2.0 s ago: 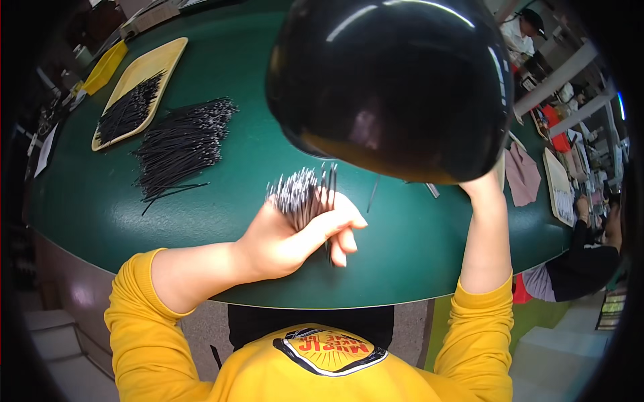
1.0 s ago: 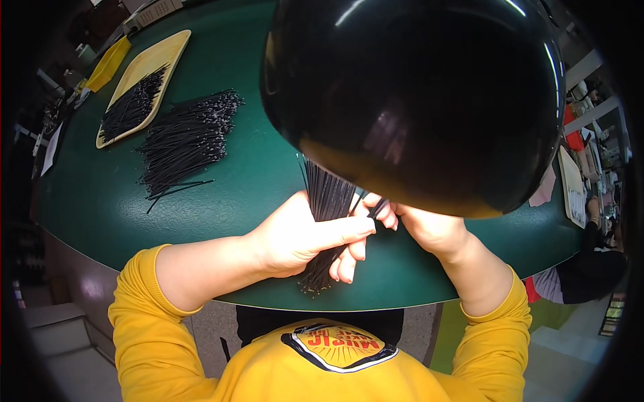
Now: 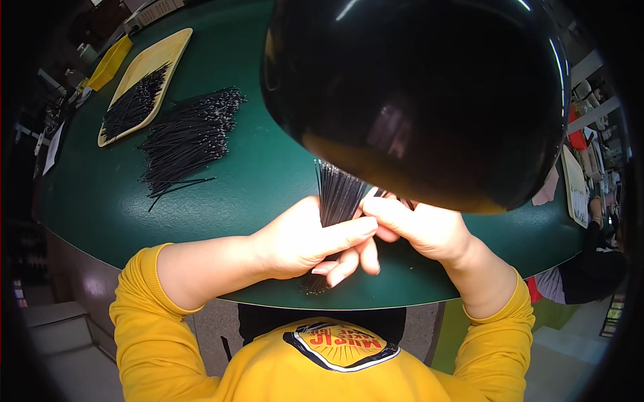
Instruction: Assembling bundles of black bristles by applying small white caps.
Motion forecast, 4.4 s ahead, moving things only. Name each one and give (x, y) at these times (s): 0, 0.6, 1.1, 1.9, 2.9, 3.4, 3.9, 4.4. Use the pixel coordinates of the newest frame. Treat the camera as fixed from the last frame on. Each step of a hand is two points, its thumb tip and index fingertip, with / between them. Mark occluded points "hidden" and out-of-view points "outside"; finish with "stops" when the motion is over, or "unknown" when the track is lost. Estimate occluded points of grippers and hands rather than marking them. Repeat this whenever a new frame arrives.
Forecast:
large bundle of black white-tipped bristles: (335, 213) (329, 209) (325, 210) (328, 207) (322, 204) (320, 204) stops
small bunch of black bristles: (410, 205) (411, 231) (412, 236) (407, 237) stops
left hand: (374, 221)/(382, 243) (365, 212)/(362, 226) (367, 206)/(371, 223) (367, 208)/(366, 230) (365, 206)/(362, 226) (361, 205)/(364, 232) (359, 207)/(367, 222) (362, 206)/(374, 216)
right hand: (375, 205)/(367, 198) (391, 184)/(371, 196) (403, 175)/(373, 195) (406, 174)/(390, 194) (408, 180)/(395, 184) (391, 201)/(386, 175) (395, 202)/(387, 178) (419, 195)/(401, 183)

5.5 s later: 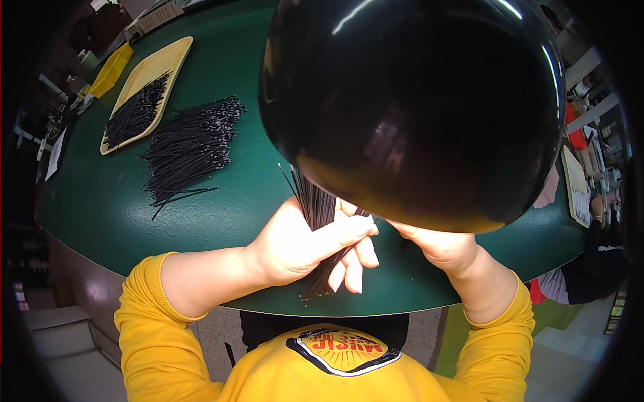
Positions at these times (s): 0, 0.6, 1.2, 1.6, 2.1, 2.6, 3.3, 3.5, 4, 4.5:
large bundle of black white-tipped bristles: (319, 218) (315, 210) (329, 217) (324, 212) (327, 212) (323, 210) (314, 204) (265, 185) (318, 222) (303, 188)
small bunch of black bristles: (401, 238) (438, 218) (399, 217) (407, 245) (405, 247) (402, 241) (424, 226) hidden hidden hidden
left hand: (361, 217)/(368, 239) (358, 210)/(376, 223) (371, 226)/(364, 241) (364, 216)/(365, 233) (365, 215)/(367, 231) (361, 210)/(366, 225) (347, 191)/(361, 211) (306, 177)/(328, 200) (359, 235)/(362, 236) (343, 194)/(354, 215)
right hand: (398, 209)/(390, 201) (437, 158)/(434, 142) (394, 202)/(389, 198) (420, 177)/(405, 204) (382, 211)/(375, 195) (426, 169)/(393, 188) (458, 140)/(433, 153) (504, 105)/(494, 116) (463, 144)/(466, 145) (473, 111)/(472, 120)

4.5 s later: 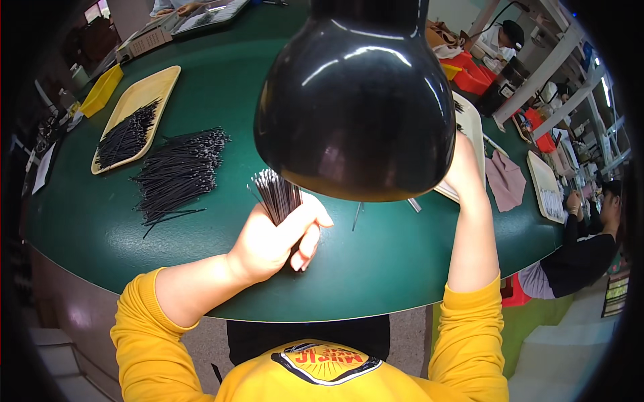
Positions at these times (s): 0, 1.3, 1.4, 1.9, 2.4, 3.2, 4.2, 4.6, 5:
large bundle of black white-tipped bristles: (282, 206) (295, 240) (294, 241) (292, 246) (294, 255) (292, 230) stops
small bunch of black bristles: hidden (435, 130) (434, 129) (429, 117) (429, 117) hidden hidden hidden hidden
left hand: (316, 210)/(326, 227) (304, 195)/(315, 219) (303, 196)/(315, 219) (303, 198)/(316, 219) (310, 224)/(320, 220) (309, 200)/(324, 210) (331, 233)/(333, 244) (329, 232)/(328, 249) (327, 231)/(326, 249)
right hand: (432, 130)/(433, 139) (458, 143)/(461, 139) (459, 141)/(460, 138) (439, 160)/(441, 151) (433, 130)/(426, 108) (434, 120)/(434, 118) (370, 204)/(356, 215) (373, 201)/(365, 171) (358, 213)/(364, 183)

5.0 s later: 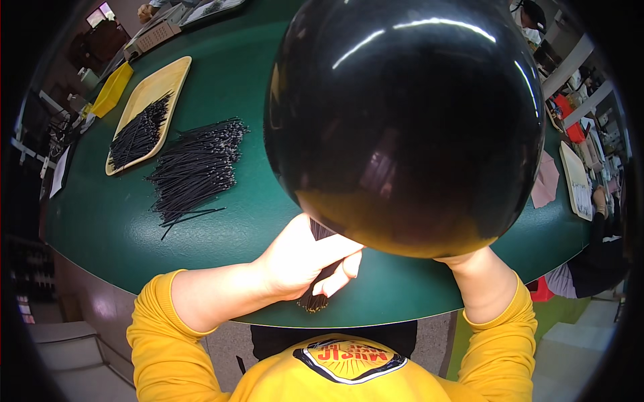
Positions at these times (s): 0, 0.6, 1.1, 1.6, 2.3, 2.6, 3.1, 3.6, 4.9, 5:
small bunch of black bristles: hidden hidden hidden hidden (402, 267) (401, 259) (398, 248) (394, 250) (396, 247) (401, 249)
left hand: (360, 236)/(358, 254) (361, 234)/(359, 250) (365, 243)/(367, 254) (363, 240)/(365, 251) (369, 240)/(382, 260) (368, 236)/(374, 252) (365, 239)/(364, 253) (362, 233)/(364, 246) (365, 235)/(357, 258) (363, 233)/(356, 257)
right hand: (396, 217)/(403, 184) (389, 214)/(399, 161) (387, 232)/(380, 183) (407, 207)/(393, 164) (431, 232)/(395, 170) (392, 215)/(381, 191) (387, 225)/(384, 180) (412, 225)/(402, 196) (421, 196)/(407, 180) (413, 199)/(400, 185)

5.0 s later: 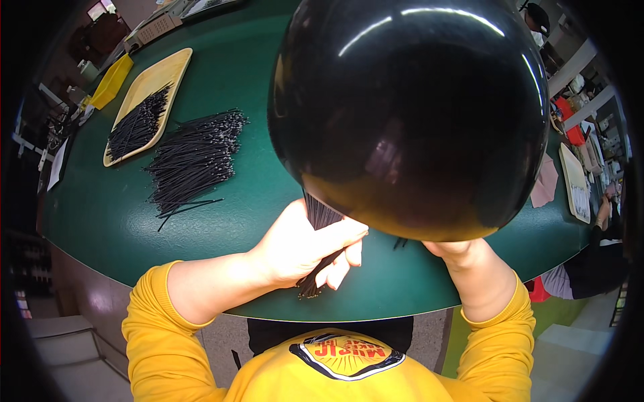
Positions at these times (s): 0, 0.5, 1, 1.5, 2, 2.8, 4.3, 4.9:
small bunch of black bristles: (401, 243) (392, 245) (388, 249) (390, 247) (388, 239) hidden (396, 244) (397, 245)
left hand: (362, 226)/(354, 250) (359, 231)/(361, 241) (359, 230)/(354, 251) (357, 228)/(356, 248) (356, 229)/(376, 244) (355, 222)/(364, 237) (360, 222)/(360, 238) (368, 220)/(378, 241)
right hand: (414, 192)/(401, 178) (390, 219)/(378, 177) (409, 205)/(394, 161) (413, 211)/(401, 163) (428, 181)/(403, 163) (411, 200)/(395, 209) (407, 195)/(406, 184) (400, 196)/(383, 196)

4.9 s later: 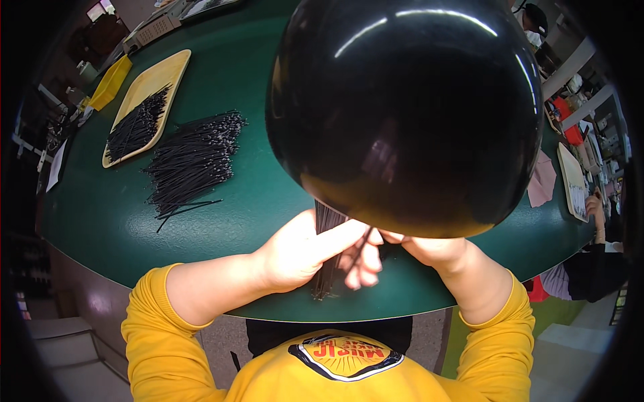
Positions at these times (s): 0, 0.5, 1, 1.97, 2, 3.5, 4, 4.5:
large bundle of black white-tipped bristles: (329, 227) (334, 227) (310, 289) (326, 229) (327, 230) (324, 220) stops
small bunch of black bristles: (393, 245) hidden hidden (393, 254) (394, 252) (396, 237) (402, 235) (395, 240)
left hand: (365, 220)/(375, 241) (365, 228)/(369, 254) (360, 244)/(359, 256) (363, 225)/(375, 243) (363, 225)/(375, 244) (359, 227)/(362, 239) (356, 221)/(360, 242) (358, 216)/(374, 237)
right hand: (397, 197)/(380, 196) (382, 214)/(376, 182) (385, 224)/(379, 156) (401, 226)/(373, 207) (408, 216)/(381, 194) (406, 201)/(401, 178) (400, 199)/(395, 187) (397, 191)/(375, 190)

